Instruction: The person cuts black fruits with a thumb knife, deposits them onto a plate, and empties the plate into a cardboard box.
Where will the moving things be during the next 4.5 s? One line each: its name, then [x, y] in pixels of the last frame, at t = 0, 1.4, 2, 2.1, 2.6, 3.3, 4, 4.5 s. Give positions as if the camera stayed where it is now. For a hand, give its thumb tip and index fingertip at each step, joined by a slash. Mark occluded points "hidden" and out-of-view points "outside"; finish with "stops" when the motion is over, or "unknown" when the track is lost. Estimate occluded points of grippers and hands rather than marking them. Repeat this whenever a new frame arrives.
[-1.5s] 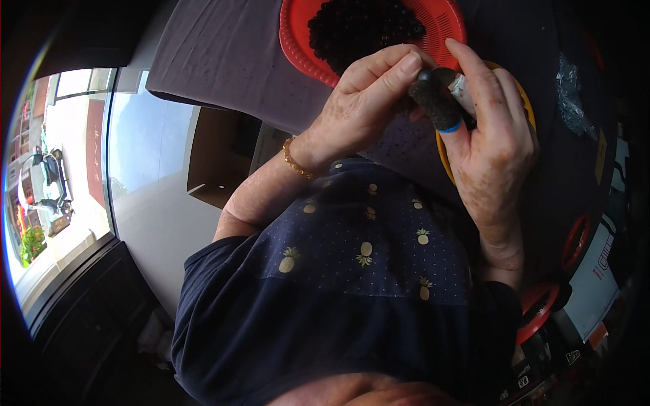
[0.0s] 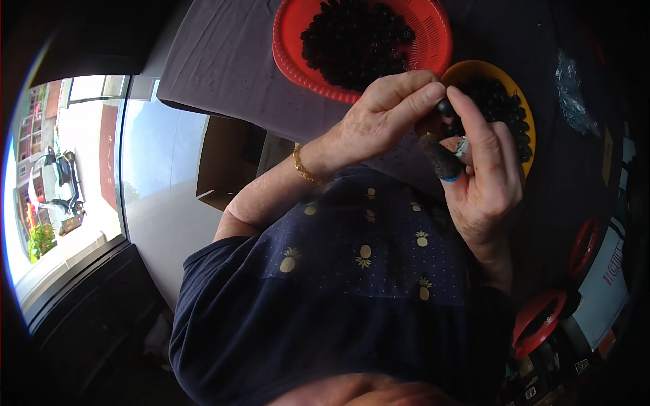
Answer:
small knife with taped handle: [460, 147] [493, 127] [421, 64] [412, 62] [406, 67] [427, 100] [419, 132] [414, 68]
small round black fruit: hidden hidden [393, 62] [385, 62] [378, 65] [378, 69] [383, 69] [387, 70]
left hand: [440, 94]/[448, 104] [383, 38]/[384, 32] [368, 64]/[396, 49] [363, 67]/[392, 51] [359, 63]/[391, 53] [351, 64]/[389, 64] [356, 62]/[398, 58] [366, 52]/[406, 64]
right hand: [443, 128]/[461, 91] [469, 121]/[485, 98] [391, 77]/[410, 34] [382, 77]/[402, 33] [383, 78]/[397, 39] [386, 105]/[411, 49] [400, 109]/[402, 67] [385, 84]/[401, 31]

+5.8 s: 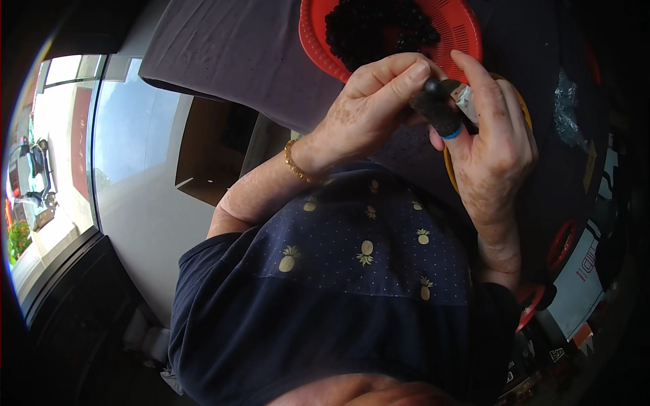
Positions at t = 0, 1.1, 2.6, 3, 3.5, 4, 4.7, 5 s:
small knife with taped handle: [463, 96] [455, 146] [509, 140] [500, 144] [505, 162] [476, 186] [501, 131] [497, 130]
small round black fruit: [432, 86] [446, 86] [493, 128] [486, 134] [480, 137] [480, 128] [472, 118] [471, 121]
left hand: [416, 66]/[448, 84] [437, 79]/[459, 72] [486, 127]/[496, 119] [481, 130]/[490, 121] [480, 123]/[489, 132] [479, 115]/[491, 127] [465, 97]/[481, 110] [466, 99]/[482, 111]
right hand: [438, 97]/[456, 59] [453, 121]/[459, 91] [484, 136]/[520, 108] [475, 141]/[507, 111] [474, 152]/[508, 128] [472, 156]/[489, 140] [475, 134]/[504, 106] [471, 131]/[501, 103]

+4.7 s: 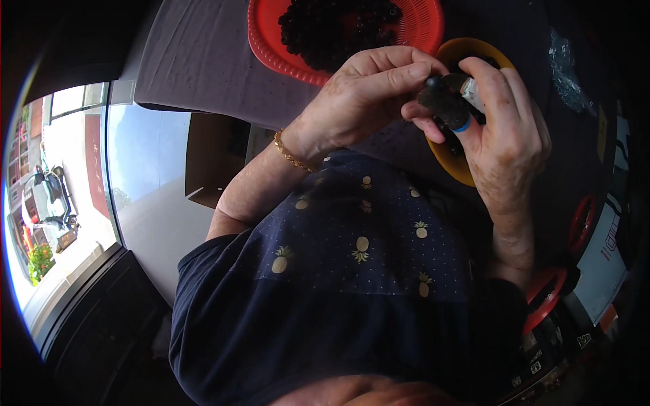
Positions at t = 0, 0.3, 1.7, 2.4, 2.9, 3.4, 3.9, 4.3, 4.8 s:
small knife with taped handle: [468, 89] [465, 91] [458, 92] [466, 100] [427, 52] [423, 17] [346, 36] [345, 38] [341, 57]
small round black fruit: [434, 83] [434, 86] hidden [414, 66] [364, 42] [338, 46] [310, 40] [311, 41] [306, 51]
right hand: [438, 99]/[466, 62] [436, 97]/[462, 60] [430, 100]/[449, 55] [439, 91]/[456, 60] [405, 55]/[407, 25] [388, 23]/[383, 1] [309, 58]/[337, 18] [316, 57]/[336, 24] [318, 64]/[336, 33]

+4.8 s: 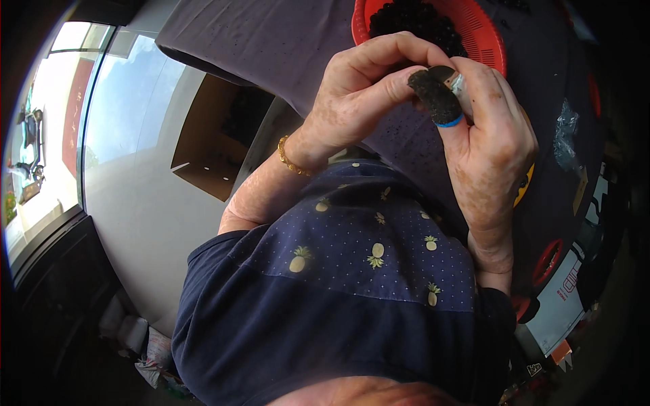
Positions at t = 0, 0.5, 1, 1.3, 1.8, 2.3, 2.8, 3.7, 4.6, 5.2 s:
small knife with taped handle: [455, 84] [473, 121] [459, 110] [463, 114] [458, 138] [461, 139] [456, 139] [453, 79] [445, 81] [465, 108]
small round black fruit: [430, 63] [422, 69] [423, 61] [437, 78] [440, 89] [434, 93] [432, 98] [423, 75] [427, 79] [432, 88]
left hand: [423, 73]/[443, 60] [407, 60]/[439, 66] [400, 58]/[429, 49] [412, 76]/[440, 63] [431, 99]/[441, 81] [415, 78]/[432, 81] [421, 85]/[434, 87] [408, 77]/[421, 61] [413, 83]/[427, 64] [418, 92]/[431, 77]
right hand: [433, 80]/[456, 61] [452, 107]/[461, 84] [430, 93]/[442, 65] [439, 88]/[453, 72] [443, 100]/[454, 82] [433, 104]/[447, 80] [432, 104]/[445, 84] [461, 90]/[454, 71] [443, 90]/[451, 71] [446, 103]/[452, 81]

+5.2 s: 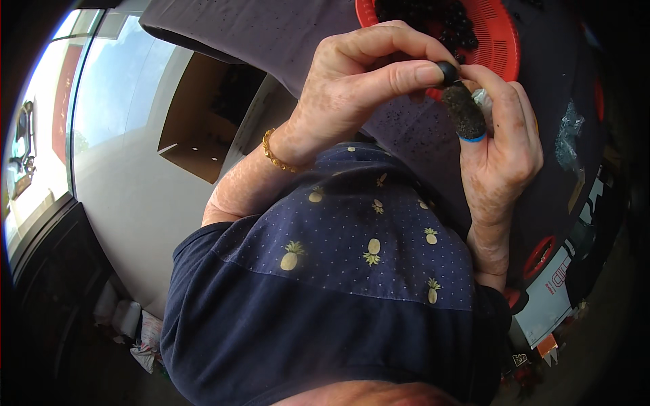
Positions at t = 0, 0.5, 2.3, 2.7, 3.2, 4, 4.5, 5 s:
small knife with taped handle: [479, 98] [480, 99] [515, 205] [520, 220] [519, 220] [519, 239] [512, 191] [513, 171]
small round black fruit: [446, 73] [445, 79] [518, 177] [522, 191] [524, 193] hidden hidden hidden
left hand: [431, 76]/[445, 60] [433, 84]/[446, 67] [515, 173]/[523, 166] [520, 192]/[528, 184] [522, 189]/[528, 187] [534, 219]/[534, 214] [523, 154]/[525, 155] [520, 121]/[525, 131]
right hand: [459, 91]/[468, 68] [458, 94]/[470, 68] [506, 187]/[526, 183] [509, 191]/[534, 196] [515, 191]/[532, 194] [524, 212]/[538, 216] [516, 162]/[533, 162] [515, 140]/[531, 137]

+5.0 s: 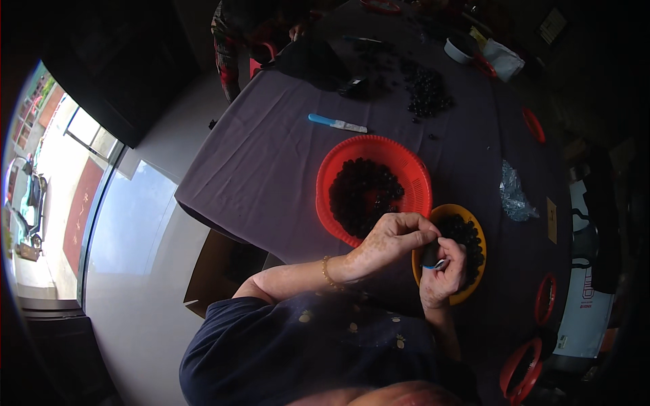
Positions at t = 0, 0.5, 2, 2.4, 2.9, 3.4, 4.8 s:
small knife with taped handle: [442, 264] [457, 278] [454, 264] [454, 269] [462, 270] [455, 270] [500, 294]
left hand: [429, 236]/[436, 239] [450, 253]/[451, 252] [429, 267]/[438, 251] [429, 273]/[437, 254] [431, 269]/[441, 255] [432, 272]/[441, 256] [444, 258]/[456, 245]
right hand: [438, 245]/[443, 238] [445, 258]/[457, 254] [441, 266]/[453, 254] [436, 268]/[456, 254] [448, 271]/[459, 256] [445, 270]/[455, 255] [491, 288]/[501, 278]

